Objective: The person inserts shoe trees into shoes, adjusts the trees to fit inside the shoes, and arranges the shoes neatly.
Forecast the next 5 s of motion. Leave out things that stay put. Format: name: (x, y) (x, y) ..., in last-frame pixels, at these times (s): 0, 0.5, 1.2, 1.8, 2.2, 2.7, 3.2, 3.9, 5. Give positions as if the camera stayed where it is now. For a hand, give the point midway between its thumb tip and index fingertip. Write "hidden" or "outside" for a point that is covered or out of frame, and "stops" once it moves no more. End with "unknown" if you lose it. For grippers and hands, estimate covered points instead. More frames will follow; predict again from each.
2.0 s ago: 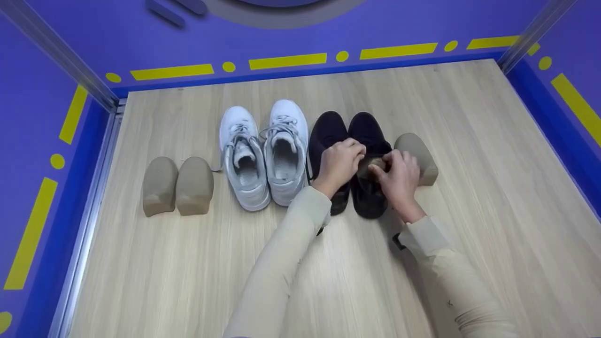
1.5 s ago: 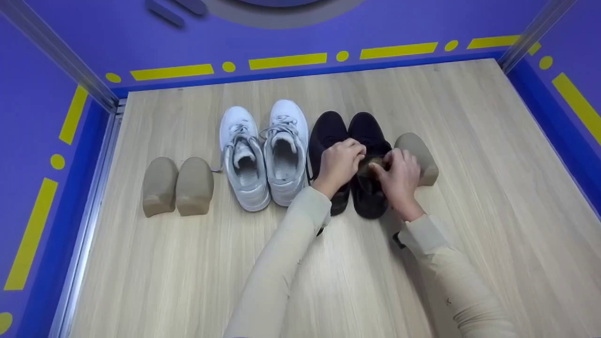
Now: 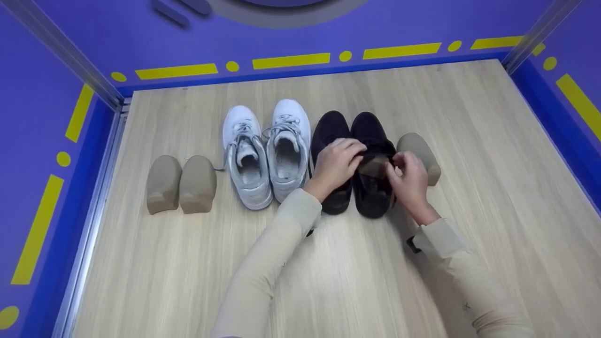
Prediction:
left hand: (366, 155) (359, 156) (350, 154) (345, 150) (343, 149) stops
right hand: (393, 166) (400, 165) (411, 162) (417, 162) (421, 165) (423, 166) (424, 169) unknown

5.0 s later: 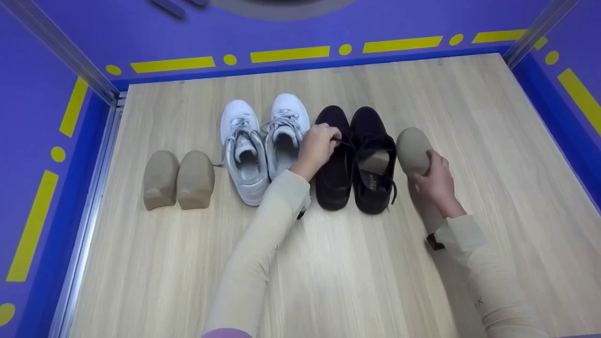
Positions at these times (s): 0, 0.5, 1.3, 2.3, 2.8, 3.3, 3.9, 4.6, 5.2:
tan foam shoe tree: (414, 151) (414, 151) (417, 151) (418, 148) (417, 146) (416, 144) (416, 142) (409, 145) (397, 152)
right hand: (424, 166) (424, 166) (424, 166) (426, 163) (425, 160) (425, 158) (426, 158) (418, 160) (408, 167)

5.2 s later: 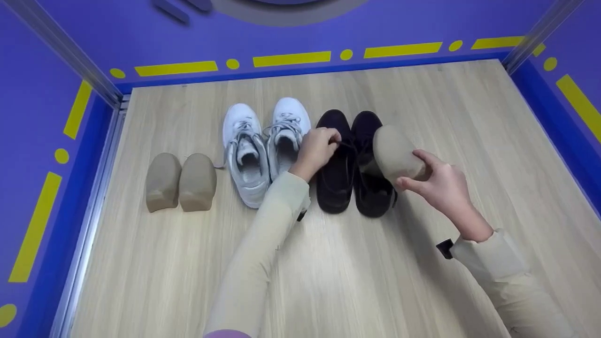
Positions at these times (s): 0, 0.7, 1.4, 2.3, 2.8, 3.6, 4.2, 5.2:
tan foam shoe tree: (398, 156) (380, 166) (367, 176) (353, 179) (349, 180) (341, 175) (339, 174) (335, 169)
right hand: (409, 170) (394, 179) (381, 187) (366, 189) (361, 189) (354, 184) (352, 187) (345, 178)

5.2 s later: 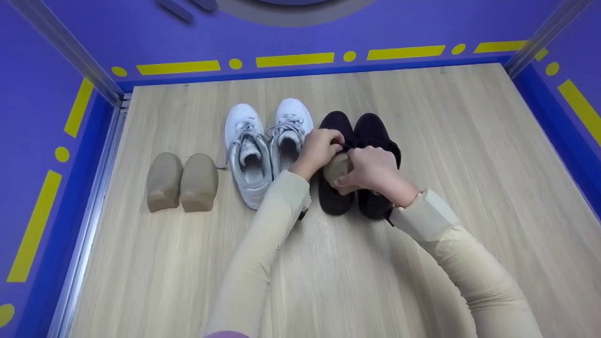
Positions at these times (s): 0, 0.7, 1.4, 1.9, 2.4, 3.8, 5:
right hand: (349, 180) (347, 170) (343, 168) stops

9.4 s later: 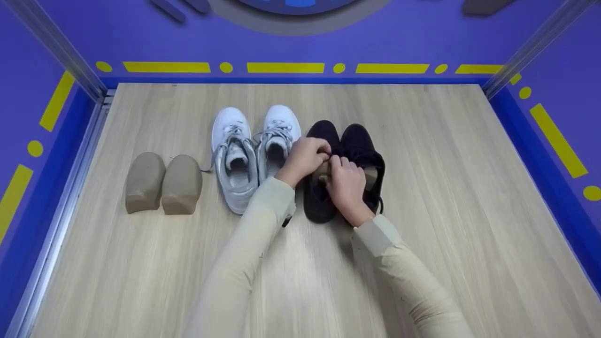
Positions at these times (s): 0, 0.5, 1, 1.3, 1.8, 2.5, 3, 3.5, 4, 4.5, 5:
left hand: (331, 158) (331, 158) (330, 159) (330, 160) (330, 161) (330, 158) (331, 162) (330, 168) (328, 175) (321, 181) (312, 186)

